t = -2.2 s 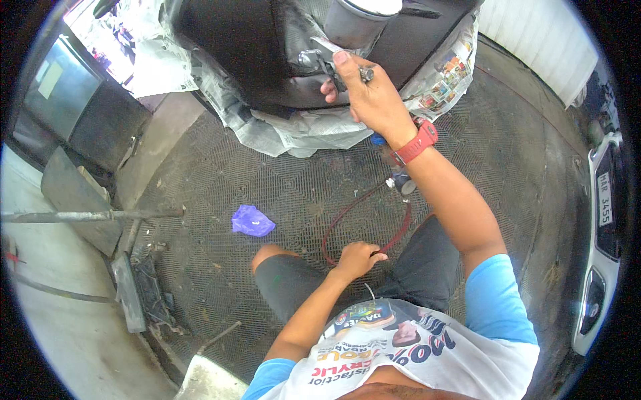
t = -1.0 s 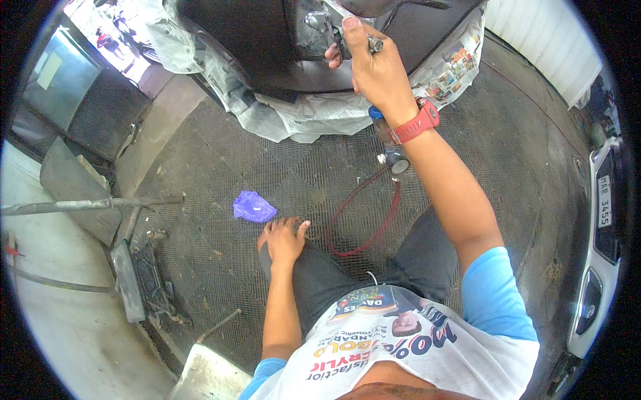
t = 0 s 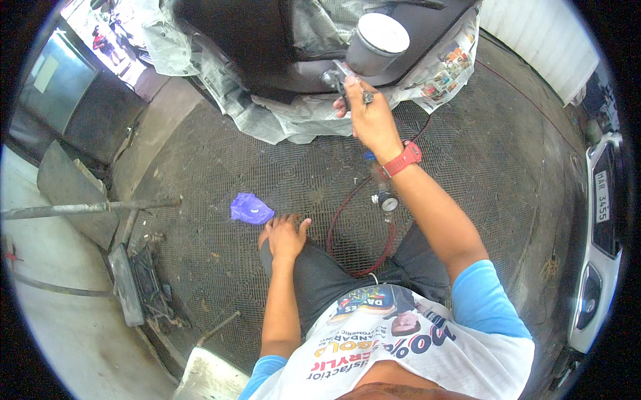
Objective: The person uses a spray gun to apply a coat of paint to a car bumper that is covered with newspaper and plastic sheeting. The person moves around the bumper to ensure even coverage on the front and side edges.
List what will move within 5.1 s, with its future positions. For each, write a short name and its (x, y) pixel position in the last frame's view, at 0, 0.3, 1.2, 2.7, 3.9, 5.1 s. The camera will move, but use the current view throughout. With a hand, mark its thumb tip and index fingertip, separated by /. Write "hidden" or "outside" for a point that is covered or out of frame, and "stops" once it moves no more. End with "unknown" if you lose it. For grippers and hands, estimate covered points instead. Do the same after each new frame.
metal spray gun with paint cup: (353, 74) (341, 54) outside (477, 29) (485, 58) (417, 84)
red air hose: (343, 268) (352, 262) (331, 246) (366, 252) (368, 258) (352, 240)
left hand: (308, 221)/(296, 216) (309, 220)/(298, 216) (309, 218)/(298, 214) (309, 219)/(298, 214) (317, 217)/(305, 212) (321, 218)/(310, 211)
right hand: (348, 79)/(338, 78) (330, 63)/(323, 51) outside (494, 8)/(465, 5) (498, 52)/(468, 56) (423, 83)/(404, 90)

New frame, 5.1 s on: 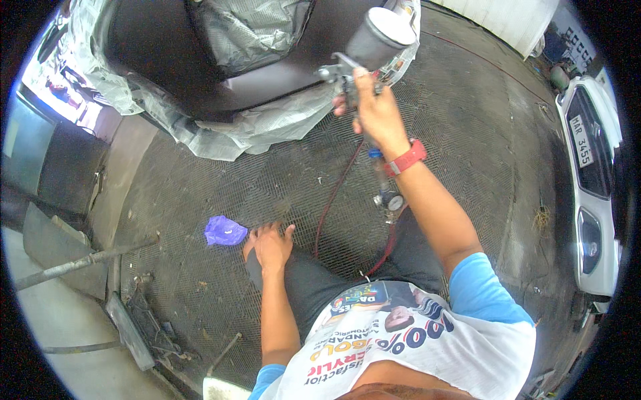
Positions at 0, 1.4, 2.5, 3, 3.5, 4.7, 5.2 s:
metal spray gun with paint cup: (354, 72) (304, 146) (433, 32) outside outside outside hidden
red air hose: (317, 250) (337, 255) (371, 205) (379, 173) (490, 132) (570, 82) (411, 110)
left hand: (291, 227)/(279, 223) (306, 225)/(294, 219) (299, 232)/(286, 225) (302, 242)/(289, 236) (291, 305)/(281, 305) (285, 397)/(281, 394) (224, 362)/(230, 364)
right hand: (358, 69)/(341, 82) (296, 170)/(295, 157) (440, 35)/(424, 28) outside outside unknown

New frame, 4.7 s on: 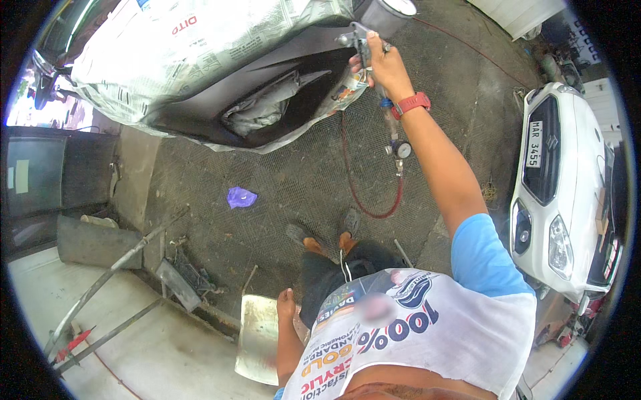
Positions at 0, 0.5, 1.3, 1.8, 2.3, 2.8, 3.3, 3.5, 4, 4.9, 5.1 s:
metal spray gun with paint cup: (366, 36) (390, 42) (395, 50) (368, 27) (268, 75) (334, 65) (295, 92) (239, 121) (273, 89) (231, 145) (232, 154)
red air hose: (363, 210) (313, 212) (304, 208) (337, 198) (334, 223) (340, 223) (316, 230) (297, 251) (246, 247) (209, 240) (213, 244)
left hand: (291, 289)/(289, 290) (261, 277)/(262, 279) (236, 271)/(241, 279) (244, 268)/(245, 272) (253, 275)/(255, 279) (258, 276)/(259, 278) (250, 272)/(251, 275) (239, 267)/(242, 270) (202, 261)/(206, 263) (201, 266)/(205, 269) (204, 271)/(211, 274)
right hand: (368, 34)/(356, 47) (393, 34)/(377, 46) (395, 41)/(385, 56) (368, 23)/(361, 35) (261, 81)/(263, 89) (335, 64)/(326, 78) (294, 98)/(291, 111) (234, 134)/(238, 129) (263, 86)/(270, 97) (222, 152)/(230, 148) (226, 161)/(230, 164)

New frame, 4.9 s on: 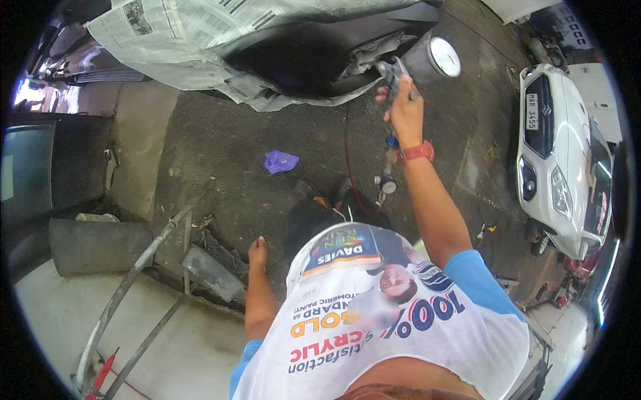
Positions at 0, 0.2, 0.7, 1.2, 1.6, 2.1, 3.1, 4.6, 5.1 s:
metal spray gun with paint cup: (405, 72) (397, 80) (280, 79) (363, 107) (259, 99) (346, 115) (351, 135) (284, 128) (319, 140)
red air hose: (351, 175) (354, 179) (314, 182) (276, 185) (276, 182) (275, 178) (286, 175) (261, 174) (256, 181)
left hand: (263, 236)/(263, 240) (266, 242)/(270, 245) (204, 228)/(206, 227) (199, 214)/(200, 212) (193, 220)/(195, 219) (195, 227)/(196, 226) (212, 237)/(210, 239) (284, 151)/(290, 150) (275, 152)/(277, 148)
right hand: (403, 75)/(388, 77) (396, 85)/(381, 92) (269, 87)/(273, 76) (354, 109)/(350, 105) (245, 107)/(255, 91) (333, 120)/(345, 110) (338, 139)/(353, 128) (286, 136)/(280, 125) (317, 144)/(318, 130)

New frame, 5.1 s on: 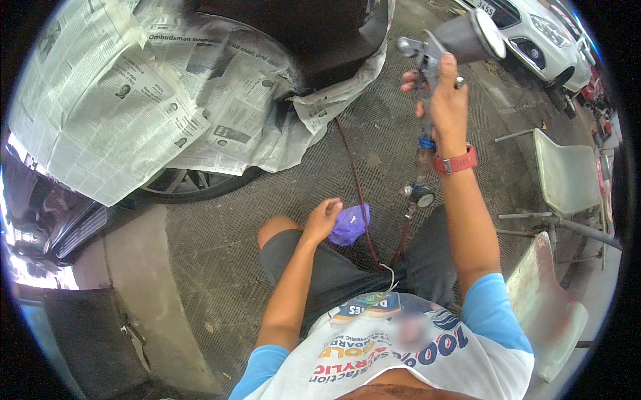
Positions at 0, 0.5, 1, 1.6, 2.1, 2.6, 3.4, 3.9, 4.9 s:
metal spray gun with paint cup: (436, 60) (404, 39) (394, 27) (460, 8) outside outside outside outside (343, 66)
red air hose: (371, 245) (367, 250) (366, 248) (369, 244) (373, 245) (377, 233) (373, 227) (378, 222) (352, 264)
left hand: (341, 204)/(337, 201) (343, 219)/(336, 212) (344, 222)/(337, 214) (343, 221)/(336, 214) (343, 221)/(336, 214) (343, 222)/(336, 214) (340, 224)/(333, 216) stops
right hand: (446, 55)/(415, 58) (424, 29)/(390, 43) (415, 13)/(380, 33) outside/(442, 7) outside unknown

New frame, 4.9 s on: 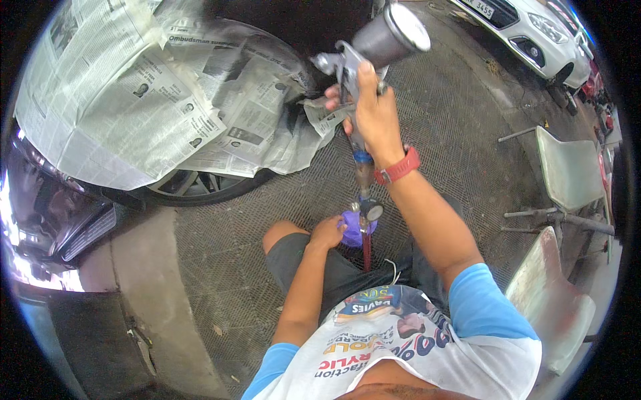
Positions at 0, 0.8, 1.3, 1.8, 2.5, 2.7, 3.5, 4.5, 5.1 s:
metal spray gun with paint cup: (355, 68) (367, 94) (305, 54) (373, 123) (367, 130) (379, 119) (396, 101) (413, 74) (386, 65)
red air hose: (367, 255) (377, 249) (374, 236) (376, 254) (381, 251) (386, 250) (398, 236) (399, 235) (414, 223)
left hand: (346, 225)/(341, 219) (286, 233)/(275, 227) (282, 237)/(274, 232) (279, 240)/(270, 236) (279, 242)/(270, 237) (280, 242)/(270, 237) (288, 237)/(277, 232) (295, 232)/(284, 225) (296, 229)/(286, 222)
right hand: (364, 64)/(337, 74) (373, 93)/(346, 96) (310, 65)/(295, 49) (374, 127)/(356, 128) (370, 135)/(354, 137) (382, 123)/(366, 130) (402, 103)/(381, 108) (424, 70)/(400, 76) (405, 58)/(372, 68)

